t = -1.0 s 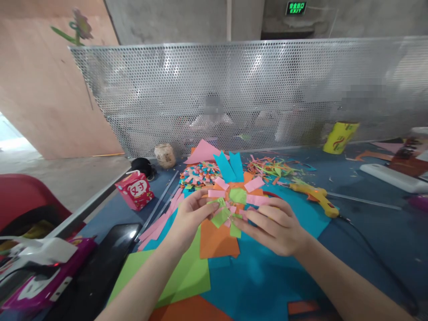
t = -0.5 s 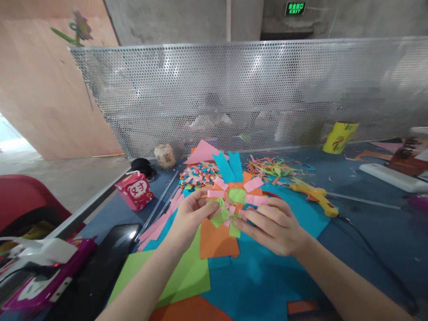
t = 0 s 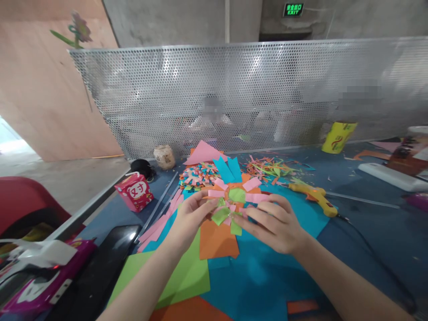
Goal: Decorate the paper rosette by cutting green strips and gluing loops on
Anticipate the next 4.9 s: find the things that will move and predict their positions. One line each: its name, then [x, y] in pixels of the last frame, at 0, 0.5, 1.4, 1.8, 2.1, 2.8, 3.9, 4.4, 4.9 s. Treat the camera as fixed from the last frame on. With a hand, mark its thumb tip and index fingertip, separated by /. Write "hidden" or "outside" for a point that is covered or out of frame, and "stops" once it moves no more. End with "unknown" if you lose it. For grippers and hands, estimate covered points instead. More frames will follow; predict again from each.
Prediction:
multicolored paper rosette: [234, 198] [253, 183] [253, 184] stops
notched orange paper sheet: [217, 238] [217, 238] [217, 238] [222, 229] [224, 230] [221, 229] [223, 233] [233, 231] [233, 231]
left hand: [218, 199]/[219, 195] [214, 203]/[210, 189] [212, 218]/[211, 203] [206, 208]/[209, 199] [211, 208]/[211, 196] [210, 213]/[208, 195] [208, 197]/[211, 194] [216, 205]/[217, 191] unknown
right hand: [244, 223]/[235, 224] [272, 184]/[267, 183] [271, 183]/[267, 187] [270, 183]/[266, 185] stops

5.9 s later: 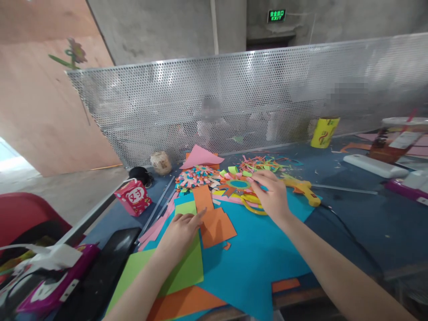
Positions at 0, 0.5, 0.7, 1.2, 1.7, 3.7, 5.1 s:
multicolored paper rosette: [238, 185] [239, 185] [238, 184] [239, 184] [239, 184] [237, 190] [233, 204]
small orange paper strip: [227, 246] [227, 246] [227, 246] [226, 248] [226, 250] [230, 235] [230, 235]
left hand: [198, 225]/[207, 212] [218, 242]/[226, 236] [224, 248]/[235, 240] [221, 256]/[229, 235] [223, 264]/[229, 232] unknown
right hand: [252, 179]/[247, 181] [250, 180]/[246, 181] [250, 180]/[247, 180] [250, 180]/[246, 181] [250, 180]/[246, 180] [238, 193]/[231, 189] [242, 181]/[237, 181]

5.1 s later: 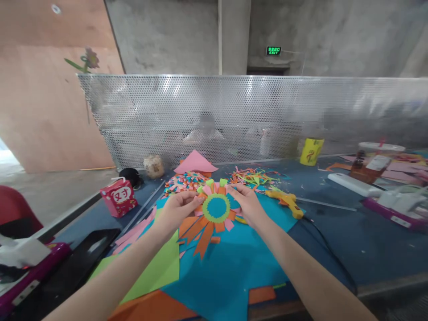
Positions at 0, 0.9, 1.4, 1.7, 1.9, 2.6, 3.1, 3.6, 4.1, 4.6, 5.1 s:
multicolored paper rosette: [217, 209] [214, 221] [216, 215] [220, 200] [207, 220] [201, 235] stops
left hand: [207, 197]/[205, 199] [199, 204]/[199, 209] [192, 199]/[198, 201] [183, 194]/[187, 189] [179, 192]/[181, 188] [192, 230]/[206, 217] [194, 233]/[208, 220] [197, 233]/[209, 221] [193, 225]/[204, 209] [196, 234]/[208, 218] [196, 232]/[208, 219]
right hand: [227, 187]/[223, 187] [221, 196]/[221, 196] [224, 192]/[224, 193] [238, 191]/[234, 189] [216, 235]/[205, 233] [203, 267]/[195, 261] [201, 264]/[194, 257] stops

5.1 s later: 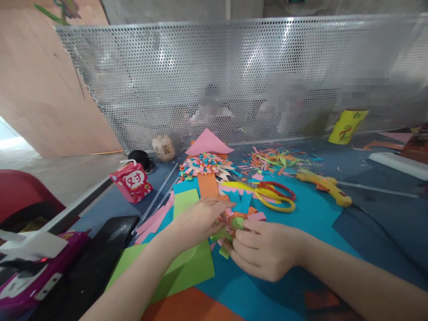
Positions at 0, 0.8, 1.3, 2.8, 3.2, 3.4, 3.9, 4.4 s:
multicolored paper rosette: [236, 225] [224, 225] [230, 227] stops
left hand: [225, 222]/[237, 207] [226, 205]/[225, 182] [238, 212]/[237, 193] [238, 209]/[237, 197] [238, 207]/[237, 197] [240, 208]/[238, 199] [238, 208]/[238, 198] [243, 206]/[240, 198]
right hand: [239, 259]/[229, 250] [234, 261]/[228, 241] [241, 218]/[235, 207] [243, 208]/[240, 211] [246, 206]/[240, 208] [245, 208]/[240, 209] [242, 208]/[243, 214] [247, 205]/[244, 210]

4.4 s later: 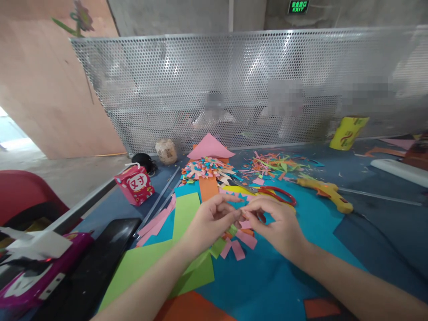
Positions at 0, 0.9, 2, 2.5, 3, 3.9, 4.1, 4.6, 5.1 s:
multicolored paper rosette: [231, 232] [231, 232] [231, 232] [231, 232] [231, 232] [231, 232] [231, 232] [230, 230] [241, 196]
left hand: [243, 210]/[241, 202] [245, 212]/[242, 201] [236, 201]/[238, 195] [234, 205]/[230, 194] [235, 208]/[232, 198] [233, 212]/[233, 193] [235, 213]/[232, 191] [231, 208]/[229, 189] [202, 181]/[210, 176]
right hand: [248, 209]/[245, 214] [248, 205]/[245, 208] [249, 210]/[244, 213] [307, 192]/[303, 204] [323, 237]/[350, 250] [336, 276]/[351, 288] [307, 232]/[309, 238] [252, 250]/[237, 235] [257, 175]/[254, 179]

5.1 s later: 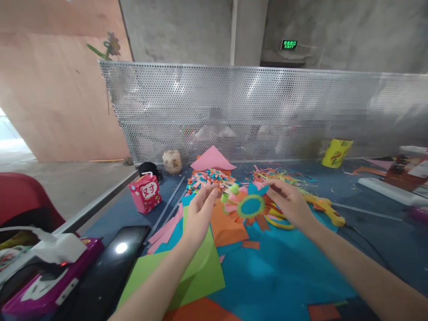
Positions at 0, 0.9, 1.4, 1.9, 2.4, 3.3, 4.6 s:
multicolored paper rosette: [249, 206] [248, 210] [259, 182] [239, 218] [239, 218] [239, 225] [255, 223]
left hand: [217, 190]/[222, 186] [232, 201]/[228, 199] [200, 179]/[193, 175] [202, 233]/[189, 208] [200, 277]/[202, 242] [247, 223]/[233, 211] [255, 217]/[248, 206]
right hand: [264, 187]/[261, 191] [258, 202]/[262, 200] [275, 194]/[274, 189] [282, 197]/[273, 196] [265, 207]/[258, 201] [276, 183]/[272, 184] [268, 193]/[272, 203]

